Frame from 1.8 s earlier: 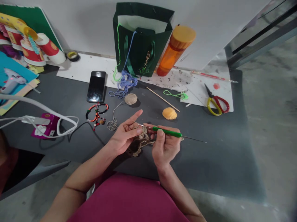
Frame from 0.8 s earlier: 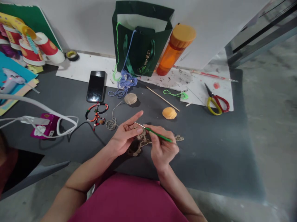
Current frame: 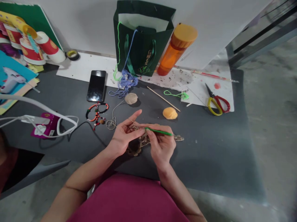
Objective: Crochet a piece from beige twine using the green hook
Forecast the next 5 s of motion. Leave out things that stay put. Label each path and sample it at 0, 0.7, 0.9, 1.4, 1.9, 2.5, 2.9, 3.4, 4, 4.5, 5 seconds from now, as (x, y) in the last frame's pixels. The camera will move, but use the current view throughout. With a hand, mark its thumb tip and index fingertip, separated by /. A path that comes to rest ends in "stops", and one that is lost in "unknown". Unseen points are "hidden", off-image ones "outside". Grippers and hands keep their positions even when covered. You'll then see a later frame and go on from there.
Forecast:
green-handled crochet hook: (159, 131) (173, 135) (154, 142) (171, 125) (155, 140) (172, 125) (154, 139) (166, 123) (164, 124) (165, 123) (160, 124)
beige twine crochet piece: (142, 141) (141, 139) (139, 142) (141, 139) (141, 142) (142, 139) (140, 143) (141, 141) (148, 144) (146, 143) (144, 142)
left hand: (146, 131)/(142, 112) (144, 129)/(142, 111) (144, 129)/(141, 110) (143, 128)/(142, 111) (146, 129)/(144, 112) (144, 130)/(144, 114) (146, 130)/(143, 112) (145, 132)/(147, 117) (148, 133)/(147, 117) (147, 133)/(147, 116) (151, 137)/(147, 115)
right hand: (146, 131)/(148, 129) (159, 132)/(158, 132) (146, 134)/(144, 134) (162, 125)/(161, 126) (147, 132)/(147, 132) (164, 125)/(161, 127) (145, 133)/(144, 132) (161, 122)/(156, 124) (159, 123)/(157, 124) (160, 122)/(158, 123) (152, 124)/(151, 124)

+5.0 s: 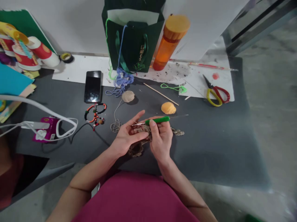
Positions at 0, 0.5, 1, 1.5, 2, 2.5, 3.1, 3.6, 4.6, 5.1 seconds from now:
green-handled crochet hook: (157, 120) (155, 120) (155, 119) (154, 119) (153, 119) (152, 120) (157, 119) (164, 119) (152, 138) (166, 131)
left hand: (149, 134)/(144, 112) (146, 131)/(144, 113) (149, 134)/(145, 113) (149, 134)/(143, 111) (149, 133)/(142, 110) (149, 134)/(141, 110) (149, 133)/(143, 111) (141, 126)/(140, 110) (141, 126)/(133, 105) (140, 126)/(139, 108)
right hand: (150, 121)/(149, 121) (148, 119)/(146, 119) (147, 119)/(146, 119) (147, 118)/(146, 119) (146, 119)/(145, 119) (145, 119)/(144, 120) (150, 118)/(150, 119) (158, 118)/(157, 121) (145, 132)/(140, 131) (154, 129)/(153, 125)

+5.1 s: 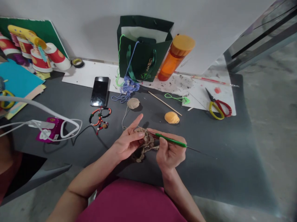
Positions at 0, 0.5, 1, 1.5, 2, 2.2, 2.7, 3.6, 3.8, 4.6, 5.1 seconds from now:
green-handled crochet hook: (171, 140) (165, 134) (162, 136) (172, 132) (162, 130) (160, 132) (145, 143) (150, 136) (152, 134) (140, 125) (142, 128)
beige twine crochet piece: (145, 143) (146, 144) (144, 146) (143, 145) (144, 146) (145, 145) (142, 150) (143, 148) (142, 149) (137, 142) (137, 142)
left hand: (146, 134)/(144, 115) (147, 137)/(146, 117) (147, 136)/(147, 118) (145, 138)/(150, 121) (148, 141)/(151, 123) (150, 139)/(148, 120) (141, 130)/(143, 117) (142, 128)/(144, 120) (143, 127)/(140, 125) (134, 118)/(132, 118) (135, 118)/(134, 121)
right hand: (158, 137)/(158, 134) (156, 132)/(156, 132) (152, 135)/(151, 133) (166, 131)/(163, 132) (158, 129)/(154, 131) (154, 132)/(151, 132) (145, 142)/(136, 135) (145, 132)/(141, 130) (145, 133)/(145, 128) (164, 127)/(168, 146) (163, 127)/(168, 146)

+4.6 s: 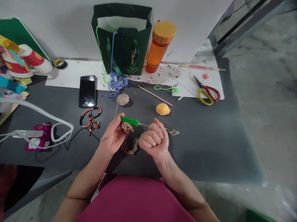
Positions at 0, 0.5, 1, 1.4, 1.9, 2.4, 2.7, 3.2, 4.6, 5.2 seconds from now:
green-handled crochet hook: (130, 121) (132, 124) (140, 126) (145, 125) (150, 122) (153, 120) (156, 120) (150, 130) (154, 132) (159, 123)
beige twine crochet piece: (129, 138) (128, 139) (132, 141) (135, 142) (135, 140) (137, 140) (137, 139) (135, 140) (137, 137) (137, 137)
left hand: (123, 115)/(121, 115) (125, 115)/(124, 118) (131, 121)/(130, 121) (139, 130)/(136, 121) (137, 129)/(137, 118) (138, 131)/(136, 115) (135, 127)/(134, 114) (134, 128)/(129, 112) (134, 130)/(132, 108) (134, 132)/(135, 111)
right hand: (153, 120)/(159, 138) (152, 120)/(160, 138) (138, 127)/(140, 119) (137, 125)/(139, 124) (144, 122)/(146, 122) (148, 119)/(148, 121) (150, 119)/(150, 122) (142, 129)/(139, 129) (144, 131)/(145, 131) (153, 123)/(149, 126)

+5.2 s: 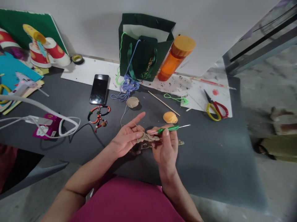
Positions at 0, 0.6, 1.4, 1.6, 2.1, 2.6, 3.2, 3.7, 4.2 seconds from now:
green-handled crochet hook: (168, 129) (153, 141) (169, 128) (160, 129) (156, 139) (165, 127) (167, 138) (163, 133) (164, 138)
beige twine crochet piece: (145, 140) (141, 144) (146, 142) (146, 143) (142, 145) (147, 146) (145, 141) stops
left hand: (144, 134)/(145, 114) (145, 132)/(142, 115) (145, 137)/(149, 122) (146, 137)/(148, 120) (145, 133)/(135, 109) (144, 132)/(146, 117) (144, 131)/(144, 116) (148, 136)/(147, 118) (146, 134)/(144, 114)
right hand: (162, 129)/(158, 132) (146, 135)/(145, 134) (164, 128)/(159, 128) (157, 128)/(154, 129) (146, 134)/(147, 134) (160, 127)/(157, 128) (153, 134)/(151, 132) (153, 130)/(154, 130) (153, 134)/(153, 133)

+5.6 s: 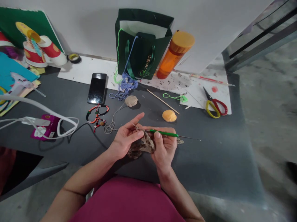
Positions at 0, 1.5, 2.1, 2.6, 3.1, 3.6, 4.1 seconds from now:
green-handled crochet hook: (164, 133) (157, 136) (174, 132) (166, 138) (166, 132) (164, 136) (173, 130)
right hand: (154, 132)/(153, 131) (148, 132)/(150, 132) (165, 131)/(162, 132) (153, 134)/(150, 131) (157, 130)/(156, 130) (153, 133)/(152, 130) (166, 129)/(162, 130)

